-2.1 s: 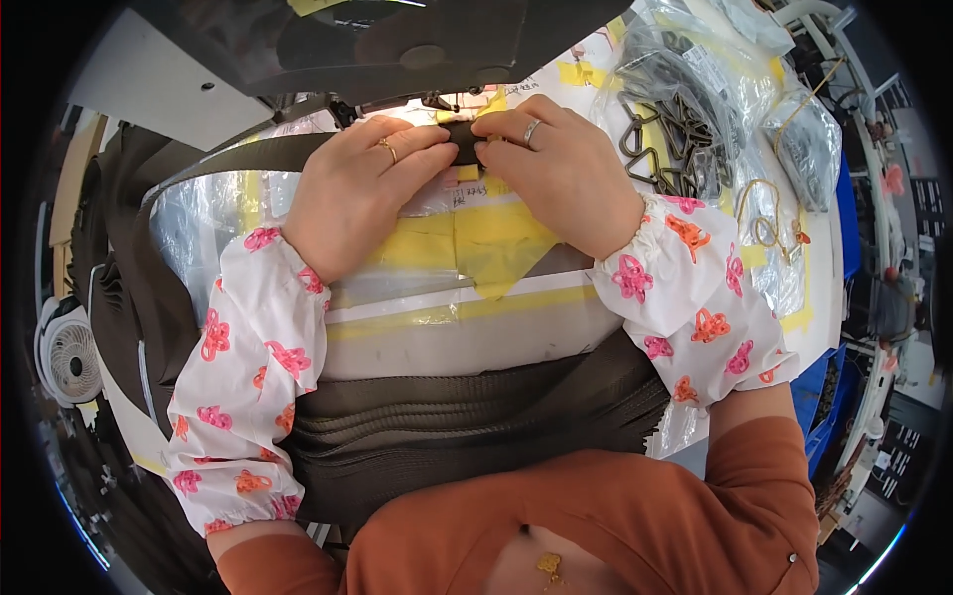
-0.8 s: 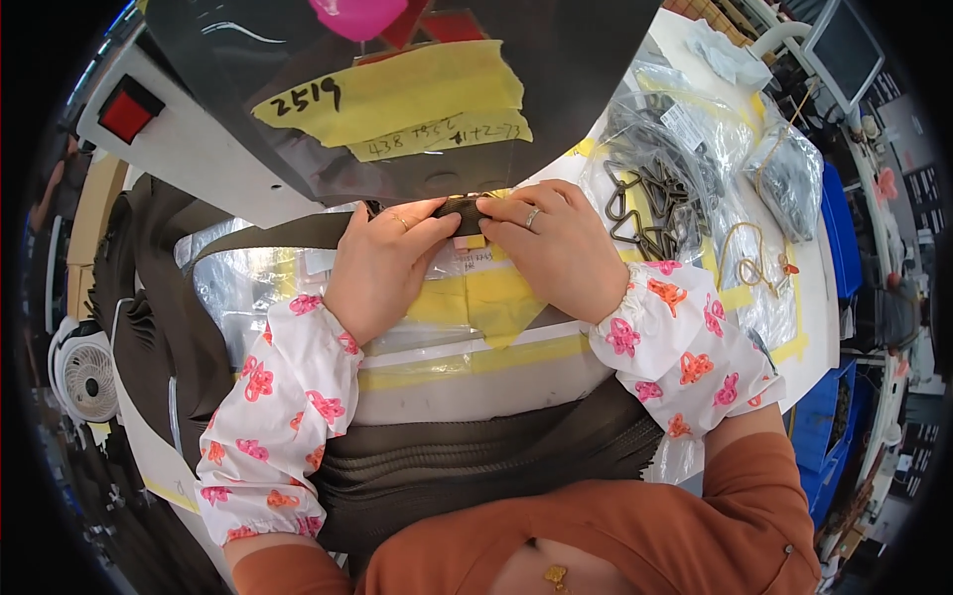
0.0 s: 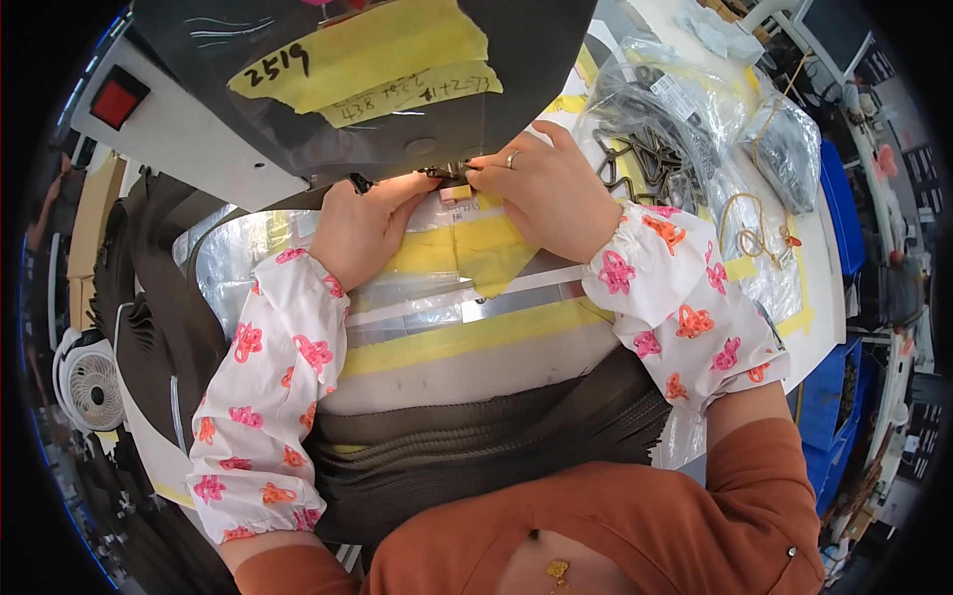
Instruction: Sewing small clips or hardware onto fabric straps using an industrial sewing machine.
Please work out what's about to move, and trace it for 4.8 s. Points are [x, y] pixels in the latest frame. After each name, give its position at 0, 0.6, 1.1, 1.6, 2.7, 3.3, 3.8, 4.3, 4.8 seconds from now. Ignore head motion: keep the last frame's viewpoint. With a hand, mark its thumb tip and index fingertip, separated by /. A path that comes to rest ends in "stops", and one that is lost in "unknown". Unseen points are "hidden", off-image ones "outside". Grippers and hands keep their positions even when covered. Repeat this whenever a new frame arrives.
dark olive webbing strap: [246, 211] [208, 224] [239, 216] [234, 220] [260, 244] [196, 218] stops
dark olive webbing strap: hidden hidden hidden hidden hidden hidden [411, 402] [294, 308] [249, 279]
left hand: [410, 194]/[425, 179] [399, 194]/[415, 179] [424, 230]/[434, 222] [411, 224]/[432, 213] [214, 262]/[214, 282] [165, 235]/[163, 213] [326, 366]/[322, 357] [213, 289]/[196, 274] [462, 305]/[447, 300]
right hand: [509, 191]/[479, 179] [504, 191]/[477, 177] [497, 219]/[481, 208] [499, 211]/[483, 201] [479, 194]/[471, 184] [308, 248]/[305, 239] [524, 402]/[513, 372] [479, 338]/[494, 327] [618, 189]/[629, 181]

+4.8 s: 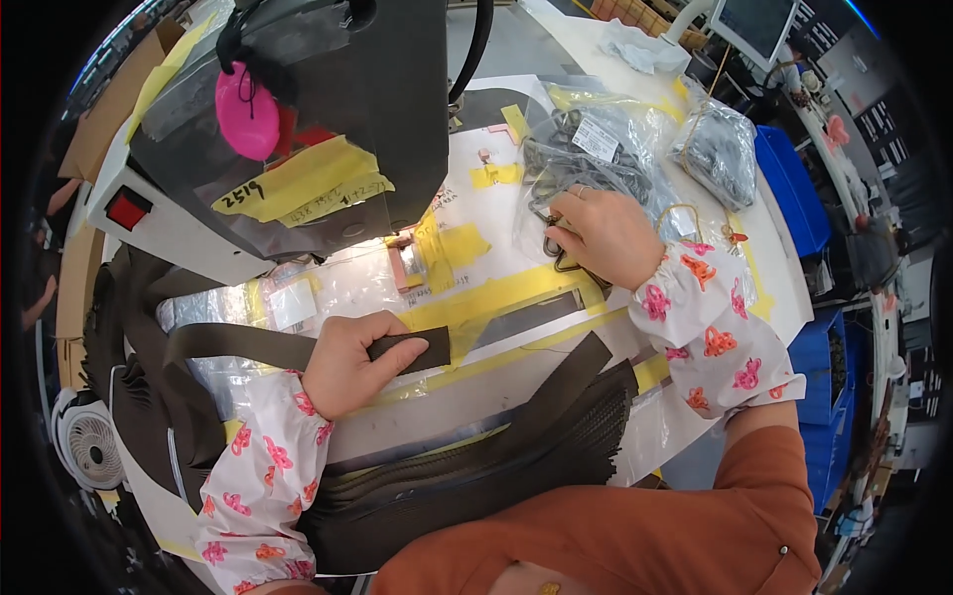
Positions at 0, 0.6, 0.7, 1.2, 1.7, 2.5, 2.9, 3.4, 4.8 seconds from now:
dark olive webbing strap: [238, 341] [230, 344] [229, 341] [244, 318] [246, 342] [257, 346] [264, 355] [259, 348] [304, 305]
metal swivel clip: [555, 238] [516, 259] [455, 286] [439, 304] [433, 308] [460, 330] [471, 335] [442, 314] [461, 234]
left hand: [422, 351]/[410, 348] [401, 311]/[397, 311] [398, 304]/[393, 304] [407, 311]/[390, 317] [412, 315]/[394, 304] [410, 305]/[409, 289] [420, 319]/[418, 284] [416, 294]/[411, 304] [399, 288]/[414, 257]
right hand: [552, 229]/[561, 219] [524, 254]/[531, 243] [465, 295]/[465, 280] [441, 299]/[440, 281] [422, 312]/[429, 299] [432, 284]/[435, 319] [432, 278]/[439, 309] [428, 281]/[434, 296] [433, 263]/[427, 233]

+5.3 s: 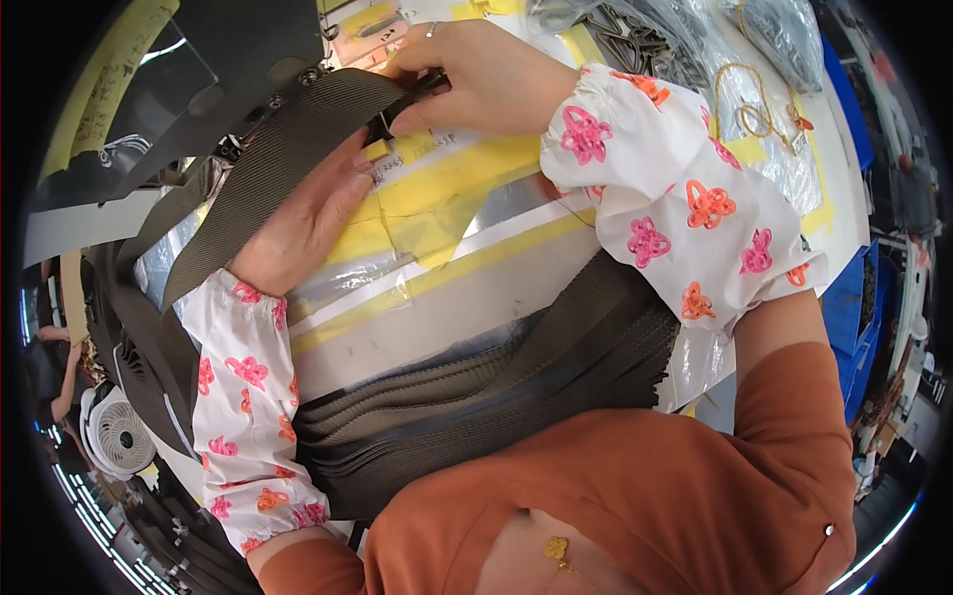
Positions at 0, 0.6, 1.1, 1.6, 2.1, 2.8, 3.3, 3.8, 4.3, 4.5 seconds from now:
dark olive webbing strap: [253, 181] [253, 175] [199, 208] [148, 232] [156, 227] [162, 217] [150, 235] [152, 227] [141, 238] [138, 247]
metal swivel clip: [417, 89] [403, 98] [392, 90] [398, 88] hidden hidden hidden hidden hidden hidden
left hand: [362, 183]/[361, 139] [366, 171]/[370, 125] [361, 198]/[362, 165] [351, 171]/[367, 128] [359, 172]/[374, 134] [336, 166]/[373, 126] [358, 173]/[370, 140] [352, 159]/[353, 130] [346, 152]/[351, 127] [338, 137]/[346, 117]
right hand: [401, 129]/[396, 89] [407, 129]/[412, 95] [420, 140]/[394, 123] [433, 141]/[397, 118] [437, 135]/[408, 121] [439, 135]/[411, 122] [446, 148]/[414, 128] [440, 137]/[409, 119] [444, 122]/[406, 106] [435, 106]/[411, 95]

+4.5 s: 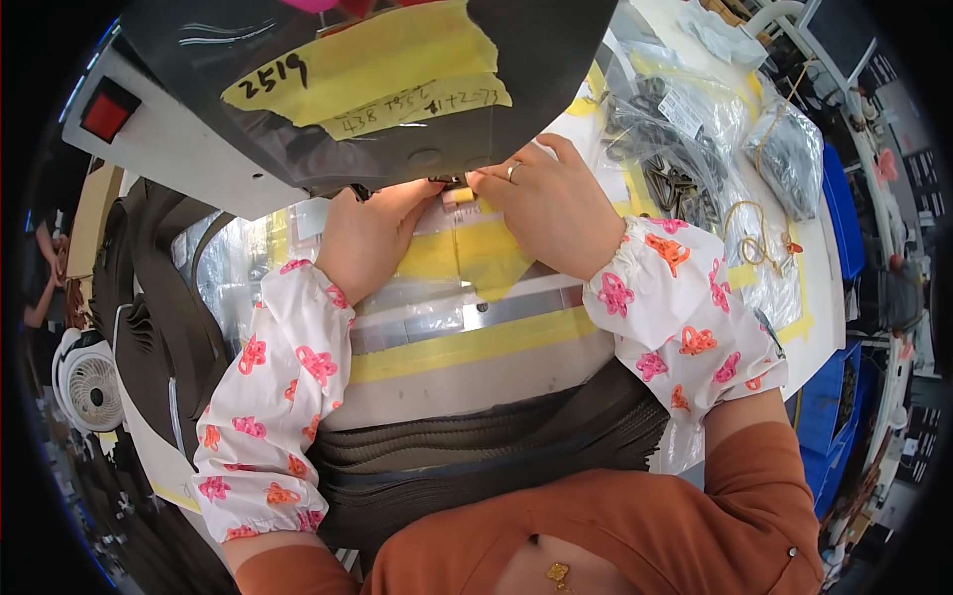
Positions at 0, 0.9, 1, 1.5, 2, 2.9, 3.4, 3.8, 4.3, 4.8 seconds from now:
dark olive webbing strap: [216, 228] [212, 228] [215, 227] [212, 228] [211, 227] [263, 210] [228, 208] stops
metal swivel clip: hidden hidden hidden hidden hidden [457, 205] [368, 196] [339, 207] stops
dark olive webbing strap: hidden hidden hidden hidden hidden hidden hidden [442, 430] [430, 434] [262, 293]
left hand: [416, 201]/[428, 185] [422, 234]/[438, 209] [428, 244]/[445, 226] [424, 234]/[434, 224] [408, 197]/[426, 183] [222, 212]/[210, 210] [185, 237]/[168, 216] [387, 437]/[378, 424] [370, 426]/[359, 424] [442, 349]/[450, 322]
right hand: [507, 202]/[490, 186] [502, 227]/[487, 209] [509, 234]/[483, 213] [510, 229]/[484, 205] [501, 195]/[492, 193] [467, 226]/[465, 218] [394, 336]/[370, 316] [528, 426]/[530, 397] [530, 440]/[539, 403] [490, 354]/[510, 348]

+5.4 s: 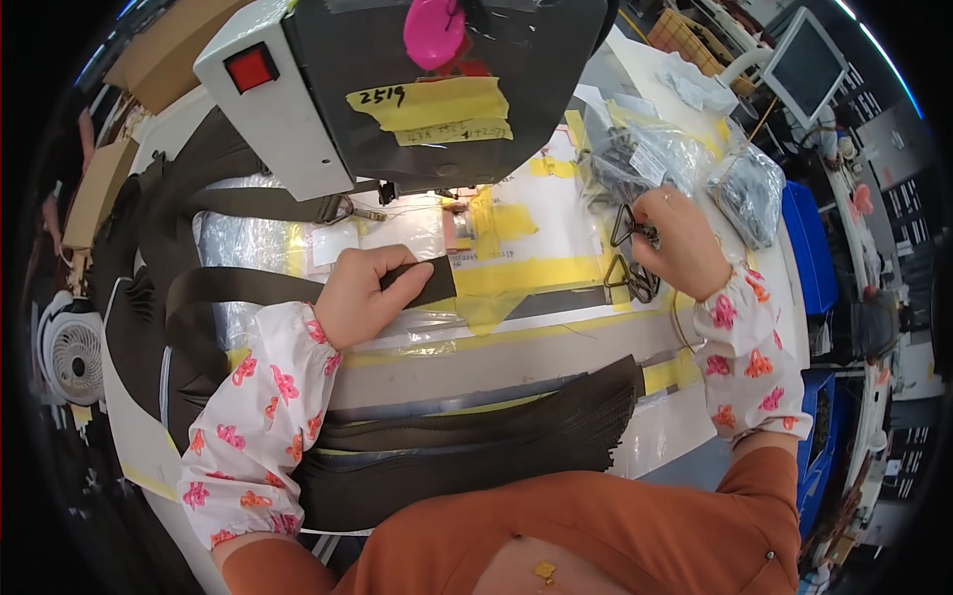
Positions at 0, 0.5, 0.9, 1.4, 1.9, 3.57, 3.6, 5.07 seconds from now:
dark olive webbing strap: [246, 284] [252, 287] [253, 290] [259, 306] [272, 310] [340, 281] [336, 277] [331, 231]
metal swivel clip: [630, 228] [493, 246] [510, 248] [489, 276] [502, 306] [528, 291] [525, 292] [469, 230]
left hand: [424, 270]/[416, 277] [446, 258]/[431, 267] [459, 253]/[457, 237] [446, 254]/[435, 236] [449, 284]/[471, 244] [435, 270]/[446, 243] [428, 272]/[440, 247] [436, 255]/[439, 229]
right hand: [641, 234]/[641, 220] [468, 255]/[482, 246] [486, 248]/[501, 242] [473, 244]/[466, 273] [479, 246]/[469, 275] [481, 224]/[465, 248] [481, 225]/[463, 249] [475, 238]/[469, 215]

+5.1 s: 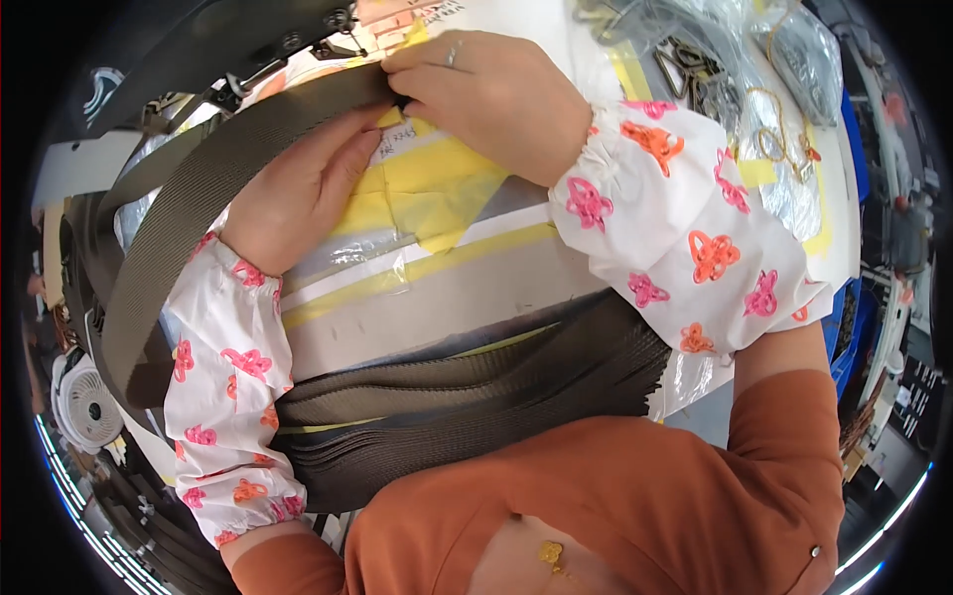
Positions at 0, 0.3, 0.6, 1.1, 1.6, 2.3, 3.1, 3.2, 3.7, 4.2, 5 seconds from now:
dark olive webbing strap: [209, 176] [184, 215] [165, 213] [170, 211] [166, 202] [168, 206] [165, 188] [167, 186] [161, 198] [163, 204] [155, 196]
metal swivel clip: [405, 98] [403, 62] [411, 60] hidden hidden hidden hidden hidden hidden hidden hidden
left hand: [366, 146]/[369, 108] [374, 187]/[383, 138] [340, 152]/[351, 110] [340, 157]/[374, 114] [336, 142]/[368, 105] [343, 135]/[362, 104] [330, 106]/[344, 87] [326, 106]/[340, 85] [340, 120]/[362, 91] [353, 144]/[352, 135] [333, 102]/[355, 77]
right hand: [419, 107]/[400, 77] [434, 126]/[396, 91] [442, 125]/[402, 87] [445, 122]/[427, 101] [445, 118]/[416, 94] [439, 112]/[421, 93] [442, 76]/[416, 69] [440, 73]/[416, 66] [439, 95]/[415, 74] [449, 119]/[413, 100] [435, 73]/[420, 70]

